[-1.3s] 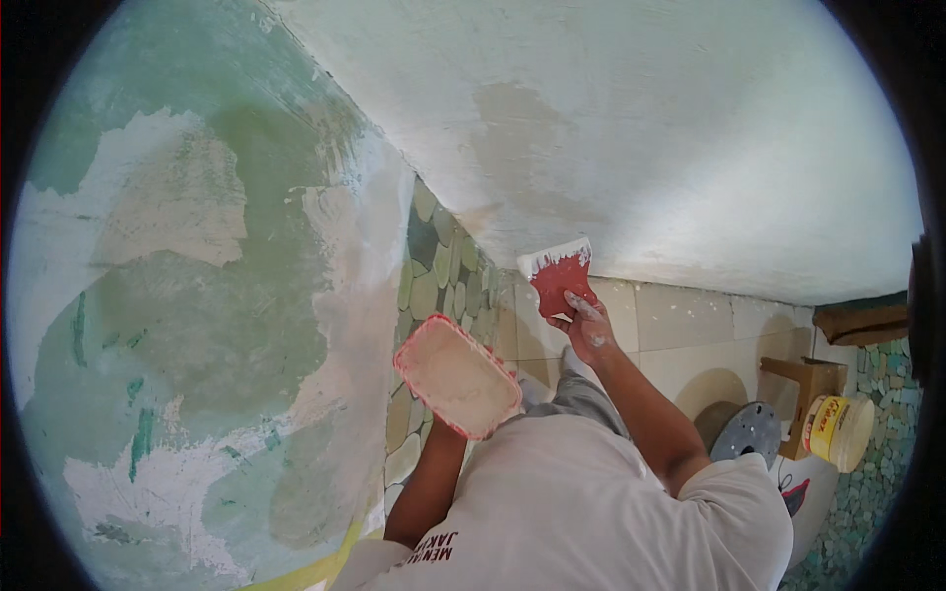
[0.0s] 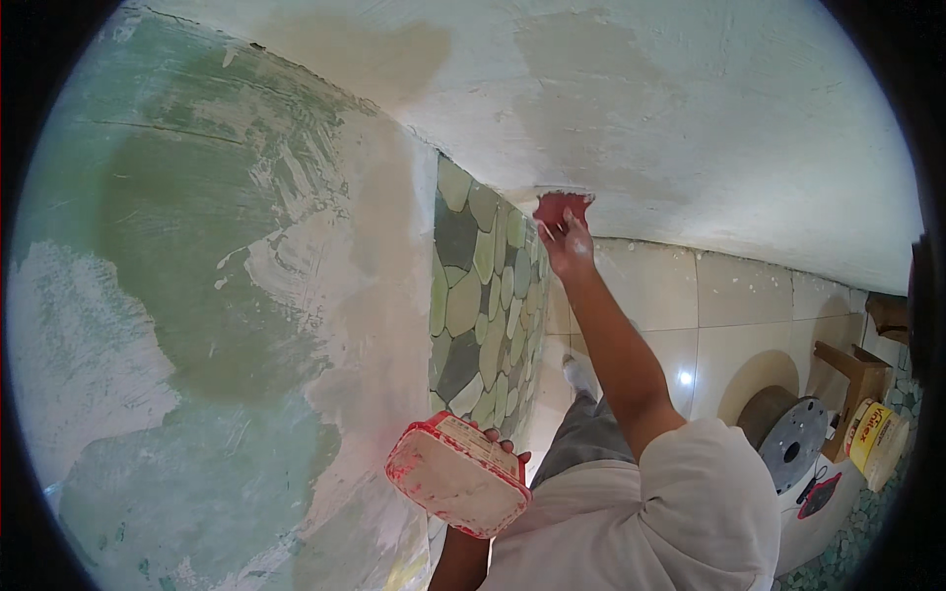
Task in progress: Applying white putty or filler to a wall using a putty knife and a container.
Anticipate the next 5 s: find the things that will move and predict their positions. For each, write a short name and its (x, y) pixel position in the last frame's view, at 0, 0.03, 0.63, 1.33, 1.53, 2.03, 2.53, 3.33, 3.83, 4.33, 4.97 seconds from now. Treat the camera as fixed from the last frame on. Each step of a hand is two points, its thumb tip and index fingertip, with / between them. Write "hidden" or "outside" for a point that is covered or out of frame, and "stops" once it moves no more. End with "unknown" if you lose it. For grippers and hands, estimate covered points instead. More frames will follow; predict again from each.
red putty knife: (563, 210) (564, 211) (571, 211) (566, 222) (554, 198) (579, 211) (571, 214) (571, 186) (634, 307) (656, 517) (704, 524)
red putty container: (457, 474) (456, 475) (458, 479) (464, 475) (470, 481) (469, 479) (471, 473) (472, 469) (484, 435) (566, 427) (655, 448)
left hand: (437, 457)/(474, 425) (436, 458)/(472, 425) (434, 464)/(473, 430) (451, 458)/(483, 432) (453, 465)/(492, 438) (446, 467)/(492, 437) (445, 461)/(495, 431) (455, 454)/(497, 426) (449, 430)/(497, 405) (506, 422)/(560, 377) (598, 435)/(671, 399)
right hand: (570, 205)/(564, 202) (570, 212)/(564, 209) (576, 218)/(572, 213) (566, 220)/(562, 216) (556, 193)/(552, 190) (593, 226)/(583, 219) (573, 208)/(568, 204) (572, 185)/(565, 181) (666, 334)/(648, 315) (663, 548)/(667, 525) (698, 550)/(708, 531)

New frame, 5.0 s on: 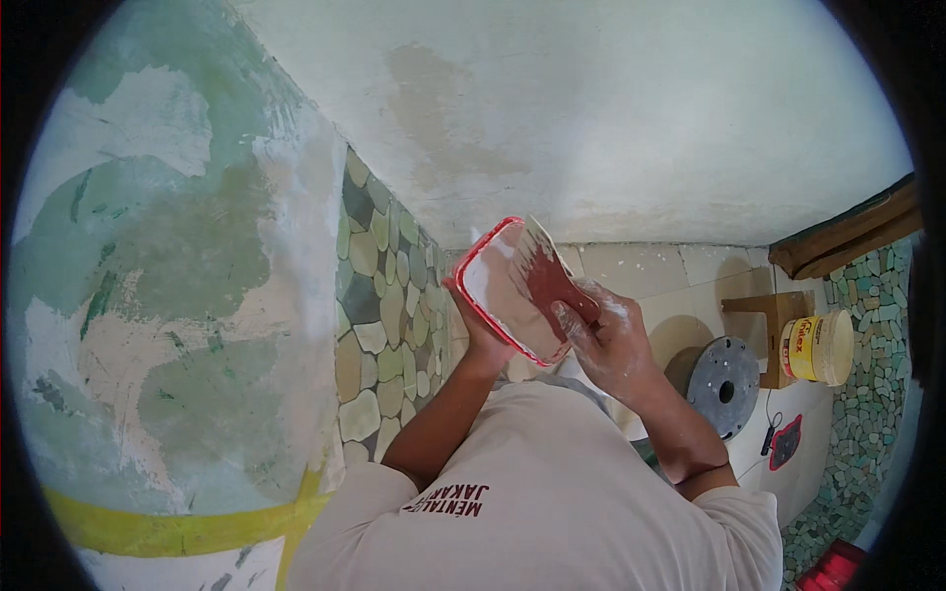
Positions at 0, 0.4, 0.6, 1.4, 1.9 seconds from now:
red putty knife: (547, 276) (591, 282) (599, 292) (652, 298) (662, 299)
red putty container: (510, 291) (558, 300) (567, 305) (585, 293) (573, 316)
left hand: (454, 279)/(506, 249) (518, 286)/(561, 254) (510, 295)/(567, 266) (536, 295)/(585, 260) (540, 311)/(573, 284)
right hand: (563, 311)/(560, 290) (613, 315)/(606, 293) (626, 325)/(619, 302) (674, 314)/(660, 308) (690, 311)/(677, 306)

